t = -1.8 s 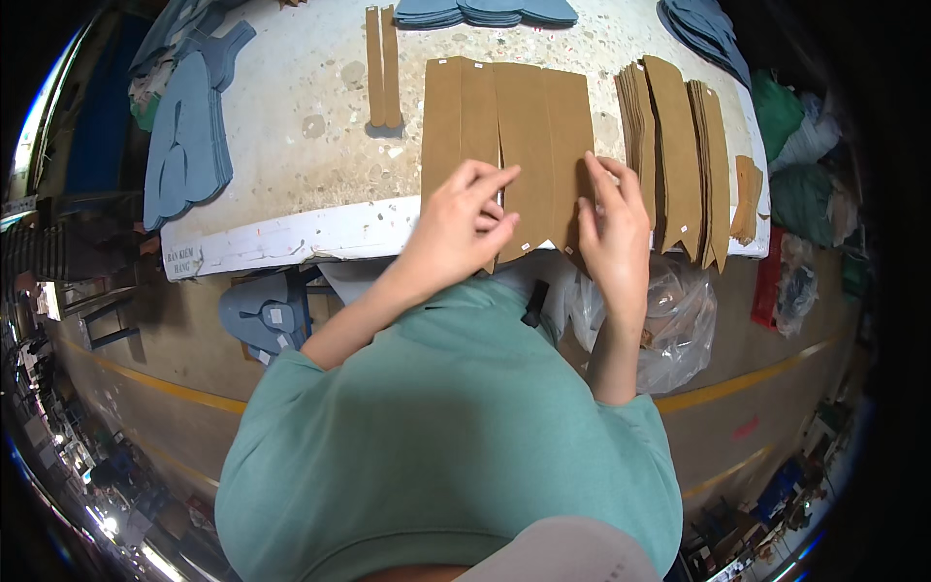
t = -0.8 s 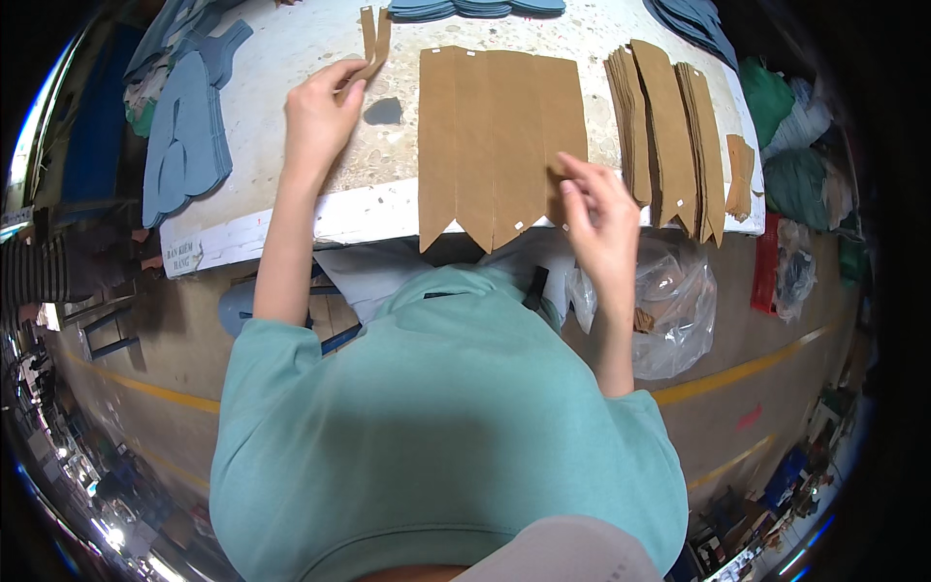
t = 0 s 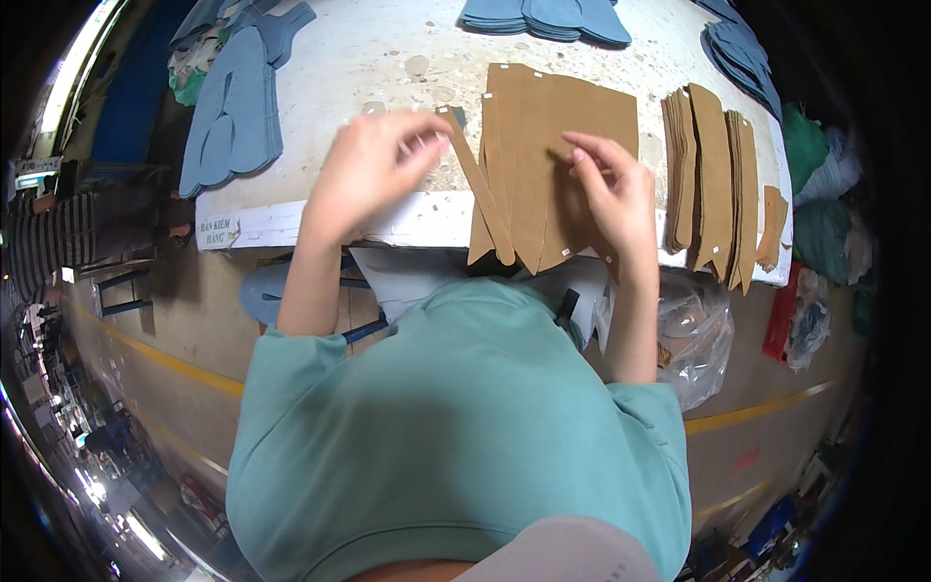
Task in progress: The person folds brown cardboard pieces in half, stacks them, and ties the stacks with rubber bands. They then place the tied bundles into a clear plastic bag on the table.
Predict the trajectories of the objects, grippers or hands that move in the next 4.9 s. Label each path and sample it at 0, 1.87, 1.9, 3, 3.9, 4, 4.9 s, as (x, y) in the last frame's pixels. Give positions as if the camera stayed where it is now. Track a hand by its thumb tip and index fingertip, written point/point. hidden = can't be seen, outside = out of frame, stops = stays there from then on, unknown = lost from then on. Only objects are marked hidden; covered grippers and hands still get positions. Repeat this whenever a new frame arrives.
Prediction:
pair of thin brown strips: (477, 186) (491, 159) (490, 159) (710, 58) (700, 98) (689, 84) (703, 150)
left hand: (439, 146)/(442, 132) (463, 87)/(465, 75) (463, 87)/(467, 76) (697, 76)/(696, 122) (731, 50)/(709, 22) (714, 34)/(729, 63) (697, 203)/(693, 241)
right hand: (578, 155)/(570, 138) (492, 88)/(486, 81) (492, 87)/(486, 80) (766, 43)/(764, 34) (724, 36)/(717, 26) (722, 37)/(714, 23) (720, 62)/(719, 50)

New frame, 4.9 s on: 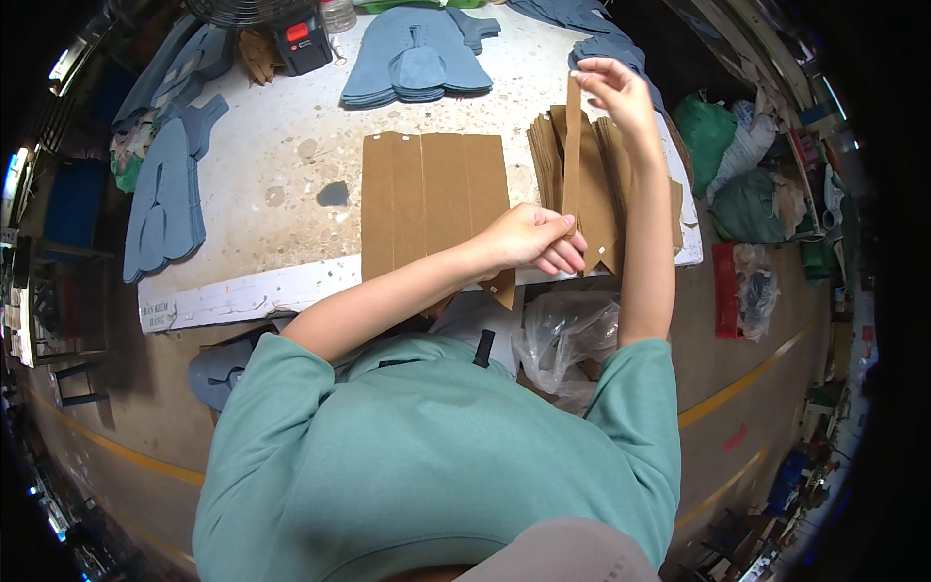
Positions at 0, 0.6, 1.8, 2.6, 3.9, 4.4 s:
pair of thin brown strips: (572, 163) (553, 185) (561, 190) (558, 193) stops
wide notched brown piece: (447, 196) (447, 196) (447, 196) (447, 196) (432, 209) (431, 212)
wide notched brown piece: (487, 189) (487, 189) (487, 189) (487, 189) (438, 209) (437, 212)
left hand: (572, 212)/(579, 249) (552, 201)/(517, 227) (557, 206)/(546, 180) (545, 203)/(570, 156) (402, 249)/(407, 221) (401, 248)/(411, 236)
right hand: (577, 76)/(577, 64) (550, 113)/(553, 96) (564, 187)/(574, 168) (570, 253)/(575, 232) (460, 250)/(467, 206) (467, 222)/(467, 179)

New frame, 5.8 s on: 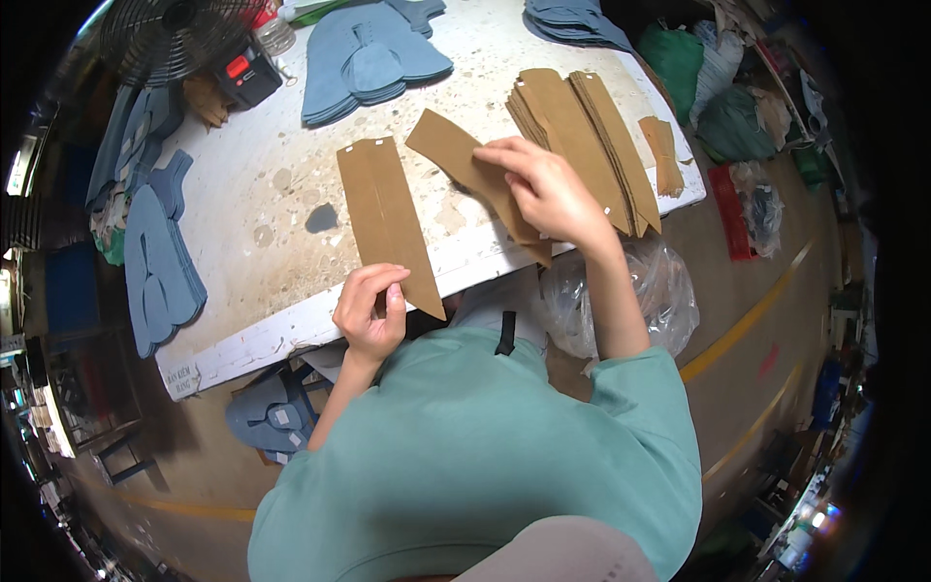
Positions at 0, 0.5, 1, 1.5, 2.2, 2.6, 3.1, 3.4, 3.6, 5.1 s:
pointed brown strip: (368, 226) (368, 226) (368, 226) (370, 232) (366, 249) (370, 247) stops
pointed brown strip: (400, 223) (400, 223) (400, 223) (395, 227) (370, 244) stops
wide notched brown piece: (477, 175) (571, 141) stops
wide notched brown piece: (477, 175) (571, 141) stops
left hand: (393, 281)/(401, 271) (394, 281)/(400, 272) (344, 279)/(340, 271) (394, 293)/(363, 270) (381, 301)/(380, 281) (386, 306)/(381, 283) (383, 283)/(351, 253) (398, 274)/(359, 200) (399, 275)/(358, 199) unknown
right hand: (514, 176)/(484, 156) (598, 149)/(588, 122) (637, 202)/(644, 173) (421, 230)/(423, 176) (399, 266)/(387, 223) (399, 265)/(380, 228) (403, 242)/(395, 230) (381, 236)/(378, 221) (367, 226)/(364, 209) (364, 219)/(365, 198)

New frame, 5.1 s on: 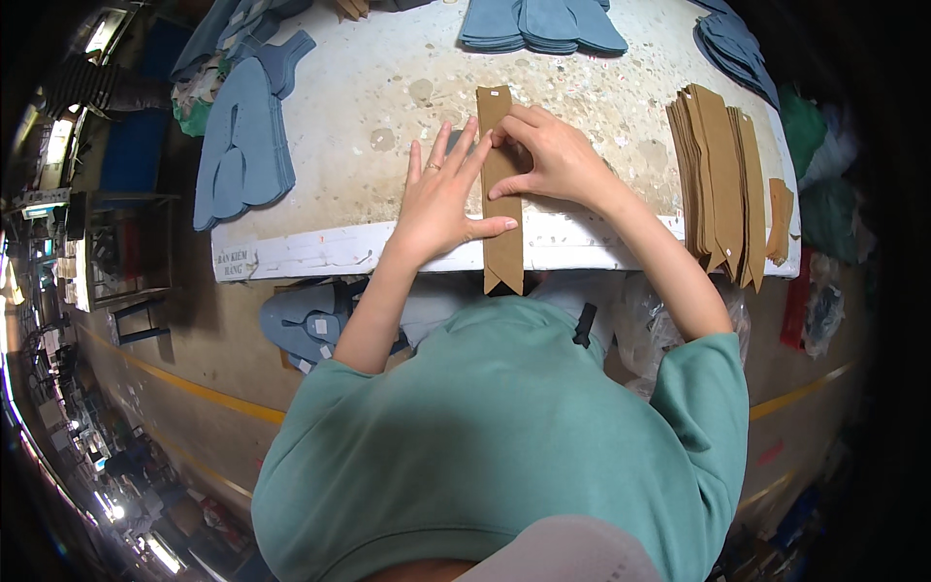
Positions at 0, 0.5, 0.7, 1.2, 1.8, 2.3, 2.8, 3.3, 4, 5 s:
pointed brown strip: (500, 186) (499, 187) (499, 186) (499, 187) (536, 176) (535, 177) (529, 156) (528, 152) (542, 157) (517, 185)
pointed brown strip: (502, 186) (501, 187) (500, 186) (501, 187) (536, 176) (535, 177) (529, 156) (528, 152) (542, 157) (517, 185)
right hand: (498, 160)/(506, 140) (519, 182)/(513, 151) (518, 175)/(517, 148) (522, 159)/(521, 136) (620, 172)/(618, 164) (556, 234)/(571, 182) (568, 186)/(575, 170) (572, 169)/(593, 128) (589, 188)/(607, 142) (626, 200)/(627, 188)

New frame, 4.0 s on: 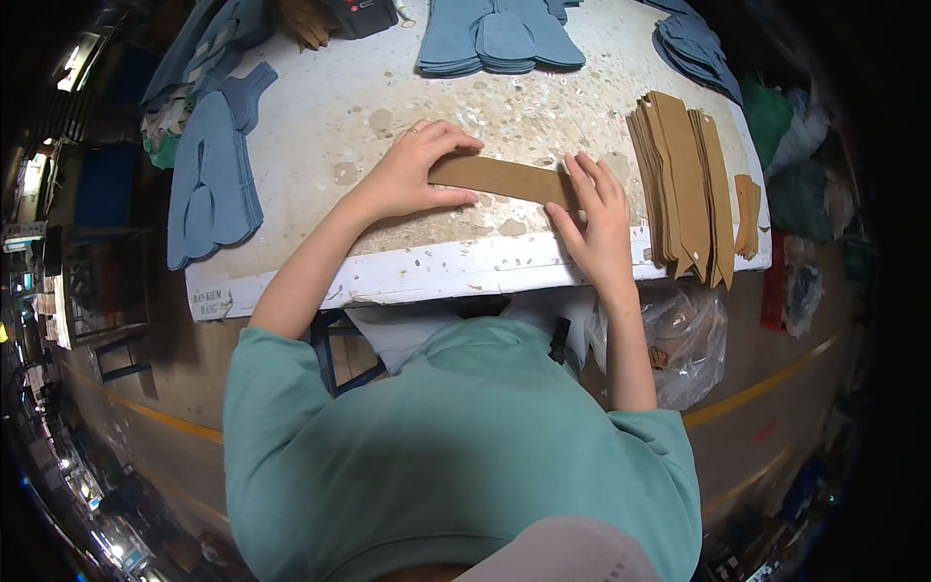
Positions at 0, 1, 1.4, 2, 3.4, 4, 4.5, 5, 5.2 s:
pointed brown strip: (503, 179) (480, 209) (528, 185) (566, 205) (582, 175) (575, 180) (561, 207) stops
pointed brown strip: (503, 179) (480, 209) (528, 185) (566, 205) (582, 175) (575, 180) (561, 207) stops
wide notched brown piece: (682, 178) (682, 178) (678, 163) (609, 134) (585, 179) (579, 182) (572, 212) stops
left hand: (467, 183)/(476, 149) (407, 182)/(408, 158) (539, 132)/(558, 124) (569, 112)/(581, 132) (580, 91)/(578, 73) (564, 189)/(535, 223) (560, 170)/(565, 168) stops
right hand: (552, 206)/(567, 158) (589, 215)/(589, 203) (653, 151)/(665, 143) (613, 146)/(614, 142) (604, 227)/(619, 209) (579, 222)/(600, 191) (589, 241)/(598, 203) (680, 260)/(692, 237) (684, 258)/(693, 239)

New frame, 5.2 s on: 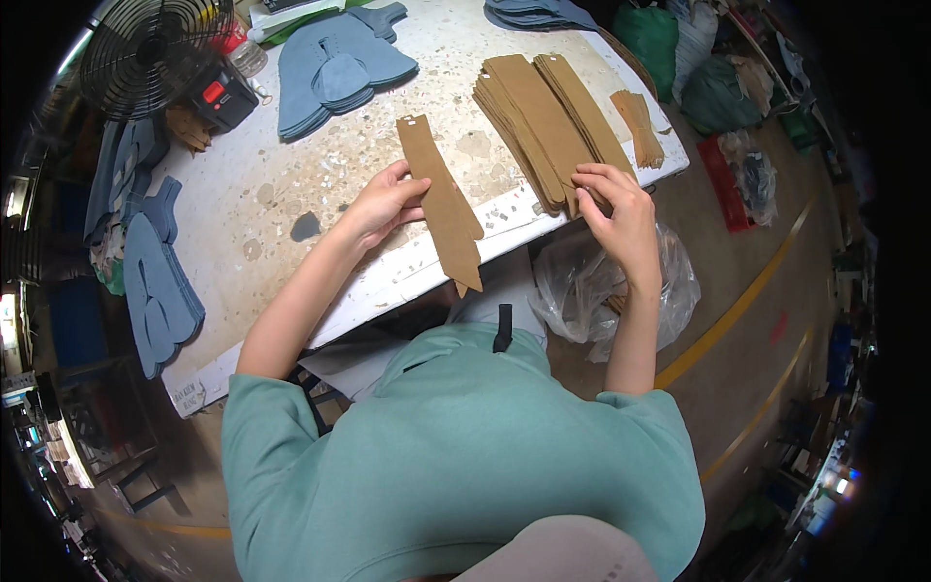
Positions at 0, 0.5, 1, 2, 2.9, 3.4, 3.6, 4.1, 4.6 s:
pointed brown strip: (441, 205) (441, 206) (436, 206) hidden (422, 205) (351, 197) stops
pointed brown strip: (441, 205) (441, 206) (436, 206) hidden (422, 205) (351, 197) stops
wide notched brown piece: (457, 208) (458, 208) (458, 205) (438, 186) (350, 183) (356, 202) (355, 206) (344, 199) (344, 199)
stack of small brown pieces: (639, 128) (639, 128) (639, 128) (639, 128) (639, 128) (639, 128) (639, 128) (639, 128) (552, 127)
left hand: (427, 178)/(435, 167) (428, 179)/(433, 166) (428, 186)/(407, 186) (421, 126)/(418, 116) (408, 181)/(417, 194) (334, 141)/(330, 137) (330, 146)/(317, 131) (318, 143)/(323, 131) (374, 222)/(377, 159)
right hand: (580, 197)/(581, 174) (574, 201)/(576, 179) (581, 191)/(581, 174) (454, 270)/(449, 261) (439, 214)/(440, 179) (386, 226)/(388, 192) (407, 239)/(406, 202) (641, 153)/(671, 138) (568, 132)/(589, 62)

